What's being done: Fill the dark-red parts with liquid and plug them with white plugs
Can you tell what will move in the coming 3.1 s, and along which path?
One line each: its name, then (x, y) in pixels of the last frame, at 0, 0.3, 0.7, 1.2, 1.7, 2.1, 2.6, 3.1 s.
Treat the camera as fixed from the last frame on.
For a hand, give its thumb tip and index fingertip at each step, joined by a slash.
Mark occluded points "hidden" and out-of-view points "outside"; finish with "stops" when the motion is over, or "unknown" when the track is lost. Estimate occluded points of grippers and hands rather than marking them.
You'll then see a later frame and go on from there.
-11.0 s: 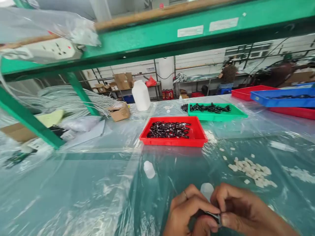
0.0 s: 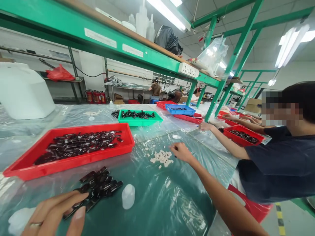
translucent squeeze bottle: (128, 197) (128, 197) (128, 197) (129, 190) (137, 176) (126, 186) (129, 184) (130, 181)
right hand: (167, 151)/(168, 148) (109, 167)/(115, 165) (134, 189)/(131, 184) (135, 211)/(131, 187) (138, 190)/(134, 173) (129, 189)/(122, 181) (132, 180)/(124, 181) (134, 176)/(129, 175)

